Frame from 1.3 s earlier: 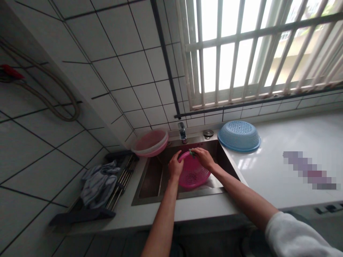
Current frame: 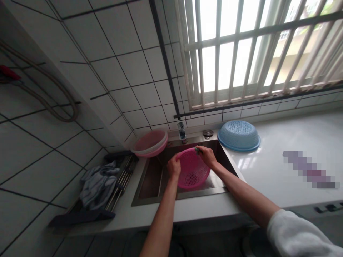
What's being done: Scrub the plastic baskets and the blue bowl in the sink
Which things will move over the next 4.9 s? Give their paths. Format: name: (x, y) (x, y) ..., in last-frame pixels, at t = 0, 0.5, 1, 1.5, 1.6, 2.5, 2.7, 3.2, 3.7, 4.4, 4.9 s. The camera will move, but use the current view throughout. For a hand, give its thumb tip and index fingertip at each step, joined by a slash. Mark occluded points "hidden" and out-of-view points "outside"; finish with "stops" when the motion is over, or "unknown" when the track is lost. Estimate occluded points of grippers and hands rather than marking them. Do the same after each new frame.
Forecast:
green scouring cloth: (197, 151) (202, 149) (200, 149) (190, 153) (190, 154) (194, 152) (200, 148) stops
left hand: (179, 159)/(181, 153) (174, 156)/(174, 154) (175, 157)/(176, 153) (184, 159)/(184, 151) (181, 159)/(184, 154) (179, 160)/(182, 154) (182, 159)/(182, 154) (177, 157)/(178, 154) stops
right hand: (199, 153)/(194, 148) (203, 150)/(200, 145) (200, 150)/(197, 146) (194, 155)/(188, 152) (193, 156)/(188, 153) (196, 152)/(192, 149) (203, 149)/(198, 146) stops

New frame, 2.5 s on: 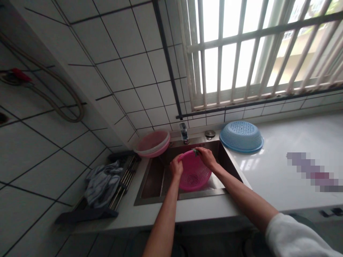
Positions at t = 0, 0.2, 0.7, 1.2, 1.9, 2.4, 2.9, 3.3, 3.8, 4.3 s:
green scouring cloth: (196, 152) (202, 148) (204, 150) (205, 148) (205, 151) (204, 148) (197, 151) (206, 148) (196, 154) (188, 161)
left hand: (181, 160)/(184, 154) (183, 159)/(184, 154) (179, 157)/(180, 154) (179, 158)/(180, 154) (179, 158)/(180, 154) (177, 157)/(178, 154) (184, 160)/(179, 149) (176, 156)/(177, 154) (178, 154)/(184, 160) (182, 155)/(182, 159)
right hand: (198, 153)/(194, 150) (205, 149)/(200, 146) (205, 150)/(202, 146) (205, 149)/(201, 144) (207, 151)/(203, 147) (204, 150)/(201, 145) (200, 153)/(195, 150) (205, 150)/(203, 146) (197, 156)/(195, 153) (190, 166)/(188, 161)

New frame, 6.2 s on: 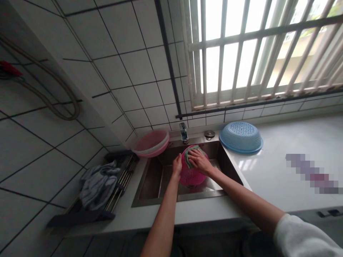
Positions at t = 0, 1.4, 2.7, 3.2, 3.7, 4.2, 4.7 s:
green scouring cloth: (190, 156) (184, 164) (187, 161) (190, 159) (191, 157) stops
left hand: (182, 152)/(185, 157) (175, 149)/(182, 157) unknown
right hand: (190, 160)/(185, 157) (185, 172)/(179, 168) (187, 167)/(181, 162) (190, 161)/(186, 157) (192, 158)/(189, 152) stops

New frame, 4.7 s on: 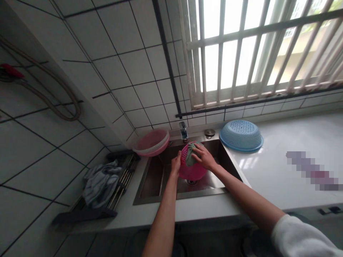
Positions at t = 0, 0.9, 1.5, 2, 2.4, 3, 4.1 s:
green scouring cloth: (191, 155) (188, 161) (186, 165) (187, 162) (191, 156) (186, 160) (190, 155)
right hand: (192, 156)/(190, 149) (189, 163)/(184, 157) (187, 168)/(181, 165) (189, 164)/(184, 158) (192, 158)/(187, 152) (189, 164)/(183, 159) (192, 156)/(190, 149)

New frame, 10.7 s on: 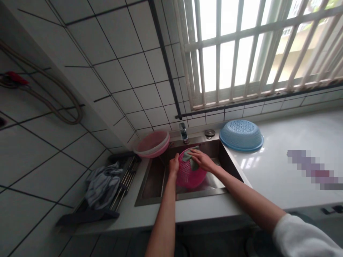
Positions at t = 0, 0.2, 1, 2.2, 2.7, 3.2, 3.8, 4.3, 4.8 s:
green scouring cloth: (191, 159) (189, 159) (190, 158) (196, 156) (187, 167) (190, 157) (189, 160) stops
right hand: (192, 158)/(186, 155) (190, 162)/(184, 158) (192, 158)/(187, 154) (196, 154)/(193, 149) (186, 170)/(179, 164) (187, 168)/(180, 164) (189, 163)/(184, 158) (191, 161)/(186, 156) (188, 165)/(182, 161)

